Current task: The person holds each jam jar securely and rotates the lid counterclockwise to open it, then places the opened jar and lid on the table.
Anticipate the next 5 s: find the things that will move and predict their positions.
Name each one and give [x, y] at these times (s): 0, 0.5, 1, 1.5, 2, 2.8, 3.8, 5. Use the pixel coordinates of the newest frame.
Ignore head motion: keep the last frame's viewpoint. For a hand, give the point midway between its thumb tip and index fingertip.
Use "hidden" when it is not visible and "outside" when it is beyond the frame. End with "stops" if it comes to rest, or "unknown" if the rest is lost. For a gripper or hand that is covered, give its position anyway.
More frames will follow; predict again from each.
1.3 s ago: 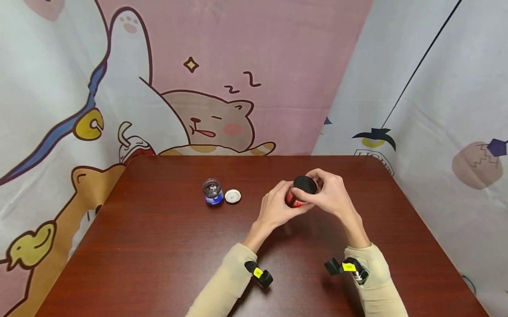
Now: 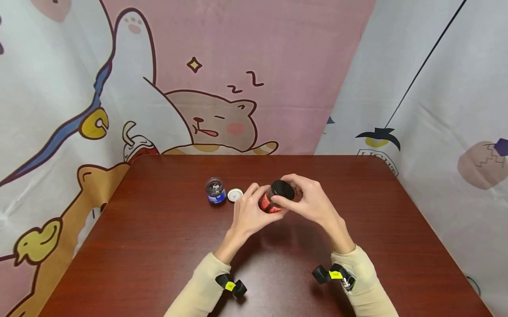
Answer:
glass jam jar with red label: [273, 200] [271, 200] [268, 202] [267, 206] [268, 214] [262, 202] [267, 215] [262, 209]
black jar lid: [283, 189] [279, 190] [276, 192] [274, 195] [271, 199] [268, 189] [269, 199] [267, 196]
left hand: [285, 201] [282, 202] [282, 203] [282, 213] [282, 218] [278, 205] [282, 219] [275, 213]
right hand: [283, 192] [278, 190] [272, 194] [269, 198] [267, 201] [272, 191] [271, 199] [271, 199]

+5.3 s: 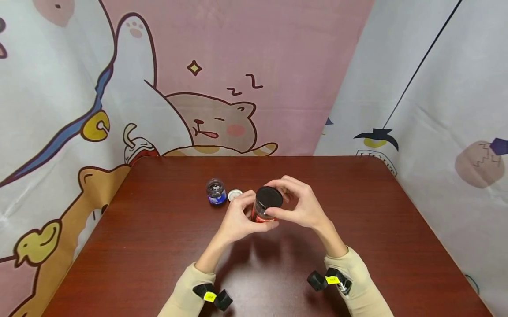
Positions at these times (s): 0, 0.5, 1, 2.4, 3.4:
glass jam jar with red label: [265, 212] [265, 211] [261, 204] [240, 201] [231, 206]
black jar lid: [269, 197] [276, 192] [278, 187] [276, 194] [266, 207]
left hand: [279, 217] [281, 216] [274, 212] [252, 207] [242, 210]
right hand: [271, 200] [278, 192] [283, 190] [280, 197] [272, 209]

